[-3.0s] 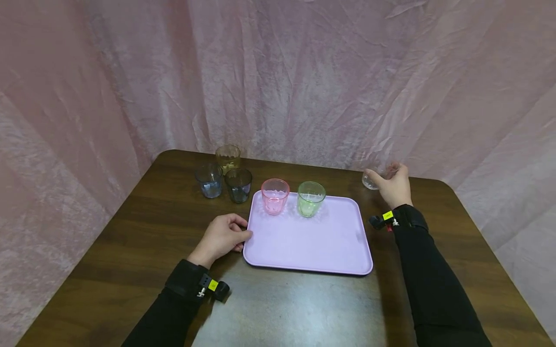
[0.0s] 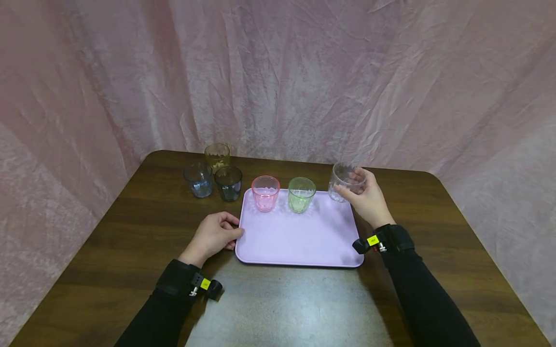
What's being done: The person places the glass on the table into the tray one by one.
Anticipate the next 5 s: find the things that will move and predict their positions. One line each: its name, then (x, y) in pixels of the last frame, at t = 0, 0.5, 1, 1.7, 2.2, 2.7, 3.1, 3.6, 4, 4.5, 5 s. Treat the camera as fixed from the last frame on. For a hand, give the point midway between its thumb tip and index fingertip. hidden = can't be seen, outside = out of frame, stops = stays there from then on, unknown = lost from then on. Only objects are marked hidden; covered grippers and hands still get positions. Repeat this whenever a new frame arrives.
clear glass: (344, 182) (339, 189) (336, 194) stops
left hand: (239, 228) (239, 228) (239, 228) (239, 228) (238, 226) (227, 204) (219, 188) (198, 174) (183, 169) (181, 176) (189, 177)
right hand: (343, 178) (336, 187) (333, 192) (333, 192) (336, 191) (361, 182) (371, 189) (364, 212) (360, 224) (356, 230) (354, 231)

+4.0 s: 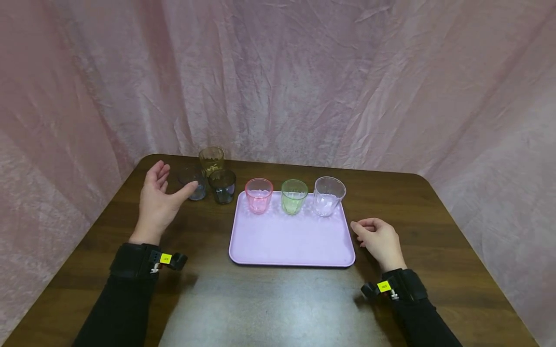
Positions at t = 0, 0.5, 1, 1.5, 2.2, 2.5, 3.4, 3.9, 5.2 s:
blue glass: (193, 182) (193, 182) (193, 182) (193, 183) (193, 183) (193, 184) (186, 178) (188, 164) (232, 169)
left hand: (178, 172) (175, 179) (183, 180) (187, 179) (194, 179) (196, 178) (190, 172) (192, 162) (236, 167)

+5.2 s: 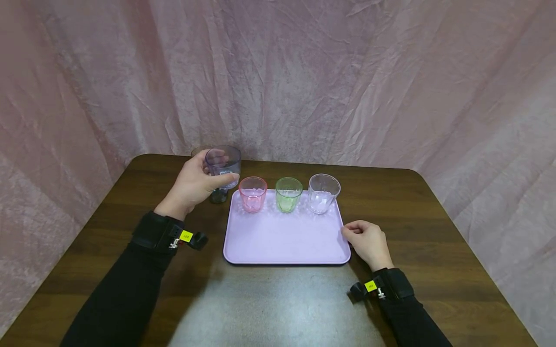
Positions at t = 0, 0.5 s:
blue glass: (223, 168) (245, 170)
left hand: (229, 165) (247, 171)

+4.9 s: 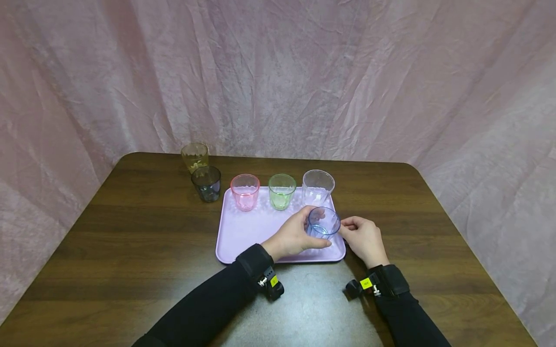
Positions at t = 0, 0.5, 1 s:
left hand: (324, 227) (319, 222) (310, 216)

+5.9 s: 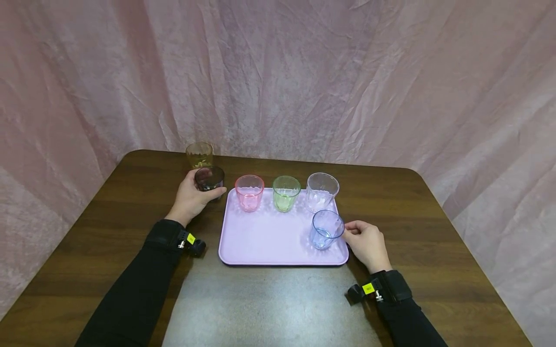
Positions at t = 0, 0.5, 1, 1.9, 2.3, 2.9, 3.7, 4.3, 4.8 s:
dark gray glass: (210, 183) (208, 179) (208, 173) (209, 161) (214, 160) (225, 165) (249, 177) (261, 186) (274, 197)
left hand: (215, 179) (214, 175) (213, 168) (216, 159) (220, 159) (231, 163) (254, 176) (266, 185) (279, 197)

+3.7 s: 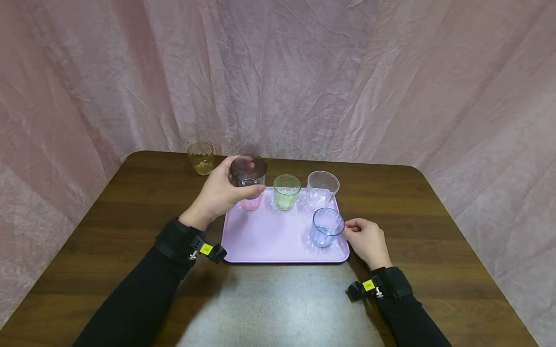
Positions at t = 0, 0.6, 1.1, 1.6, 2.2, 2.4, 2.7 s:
dark gray glass: (249, 175) (261, 184) (274, 195) (281, 203) (286, 212) (288, 217) (288, 219)
left hand: (254, 175) (266, 183) (279, 195) (286, 204) (291, 213) (292, 217) (293, 219)

